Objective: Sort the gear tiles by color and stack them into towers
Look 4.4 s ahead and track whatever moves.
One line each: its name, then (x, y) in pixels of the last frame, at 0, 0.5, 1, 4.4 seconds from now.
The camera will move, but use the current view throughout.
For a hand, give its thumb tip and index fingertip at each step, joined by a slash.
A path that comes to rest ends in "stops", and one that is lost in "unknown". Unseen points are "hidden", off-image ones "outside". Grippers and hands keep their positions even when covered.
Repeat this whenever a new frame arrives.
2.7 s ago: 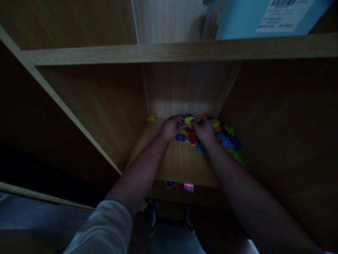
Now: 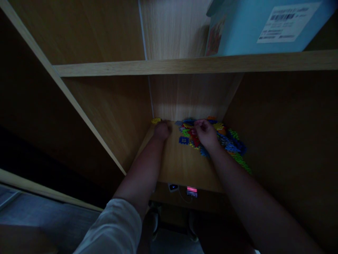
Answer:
right hand: (195, 123)/(196, 124) (195, 123)/(196, 125) (195, 124)/(196, 125) (256, 204)/(246, 200)

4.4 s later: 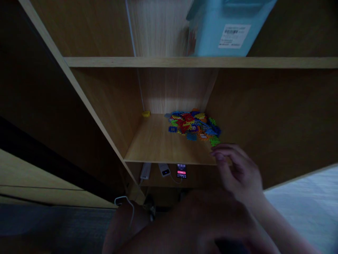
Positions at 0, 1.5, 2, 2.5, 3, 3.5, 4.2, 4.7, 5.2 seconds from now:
yellow gear tile: hidden (201, 113) (173, 115) (151, 113) (147, 113) stops
left hand: (265, 234)/(252, 231) (163, 142)/(163, 148) (164, 138)/(164, 141) (158, 134)/(158, 140) (157, 132)/(158, 140) (157, 133)/(158, 140) stops
right hand: (219, 158)/(214, 157) (205, 115)/(204, 114) (177, 117)/(178, 114) (153, 115)/(154, 113) (148, 116)/(148, 116) (149, 118)/(147, 115) (155, 115)/(154, 114) (187, 122)/(191, 121) (188, 123)/(193, 116)

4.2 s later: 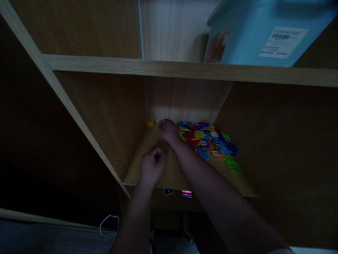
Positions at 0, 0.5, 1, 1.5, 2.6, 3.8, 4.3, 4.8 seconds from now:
stack of yellow gear tiles: (150, 123) (150, 123) (150, 123) (150, 123) (150, 123) hidden hidden (153, 139)
yellow gear tile: (199, 134) (199, 134) (198, 133) (190, 130) (155, 149) stops
left hand: (164, 151)/(164, 160) (165, 153)/(163, 160) (165, 153)/(164, 160) (166, 153)/(165, 160) (154, 148)/(150, 146) stops
right hand: (161, 126)/(159, 124) (196, 136)/(200, 135) (197, 137)/(202, 129) (192, 131)/(189, 130) (158, 133)/(157, 129) unknown

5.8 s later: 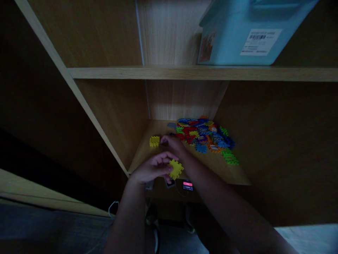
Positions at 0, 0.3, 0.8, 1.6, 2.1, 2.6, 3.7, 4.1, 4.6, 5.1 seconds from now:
stack of yellow gear tiles: (155, 142) (152, 142) (147, 141) stops
yellow gear tile: (175, 169) (174, 167) (173, 160) (149, 143) (149, 143) (149, 143) (144, 138) stops
left hand: (174, 170)/(177, 161) (173, 168)/(176, 157) (172, 162)/(173, 152) (148, 143)/(147, 140) (148, 144)/(148, 140) (149, 146)/(149, 139) (163, 153)/(160, 165) stops
right hand: (161, 146)/(160, 145) (159, 146)/(158, 144) (158, 147)/(154, 145) (155, 148)/(154, 138) (155, 149)/(155, 138) (155, 149)/(155, 139) (148, 141)/(152, 134) (149, 142)/(152, 135) (148, 143)/(152, 136) (150, 145)/(155, 136)

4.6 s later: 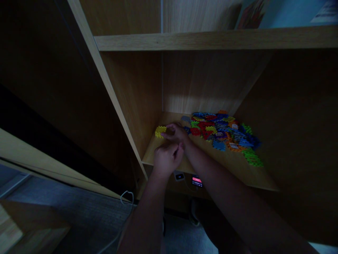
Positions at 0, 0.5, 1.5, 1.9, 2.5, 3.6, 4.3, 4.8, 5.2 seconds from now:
yellow gear tile: (211, 129) (211, 129) (210, 127) (209, 128) (209, 128) (200, 126) (178, 138) (176, 140) (169, 126)
left hand: (181, 145)/(177, 156) (181, 146)/(177, 155) (181, 145)/(176, 156) (181, 145)/(176, 156) (182, 145)/(176, 156) (186, 146)/(183, 140) (175, 140)/(174, 133) (172, 139)/(170, 131) (183, 148)/(176, 159)
right hand: (162, 134)/(166, 128) (164, 137)/(169, 128) (218, 126)/(214, 124) (216, 128)/(216, 127) (217, 128)/(218, 124) (207, 123)/(211, 125) (179, 146)/(182, 131) (179, 149)/(179, 137) (170, 132)/(174, 127)

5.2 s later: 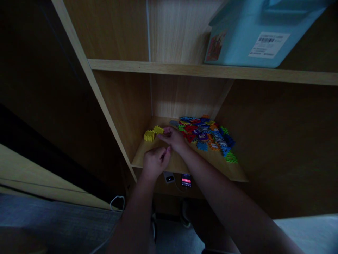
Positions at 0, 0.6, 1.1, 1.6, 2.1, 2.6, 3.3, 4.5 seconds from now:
yellow gear tile: (158, 131) (151, 132) (149, 132) (150, 131) (148, 133) stops
right hand: (158, 136)/(162, 131) (151, 136)/(155, 131) (150, 137)/(153, 131) (151, 135)/(153, 130) (150, 137)/(152, 130) (158, 130)/(158, 133) (153, 132)/(154, 136) (143, 143)/(148, 125)

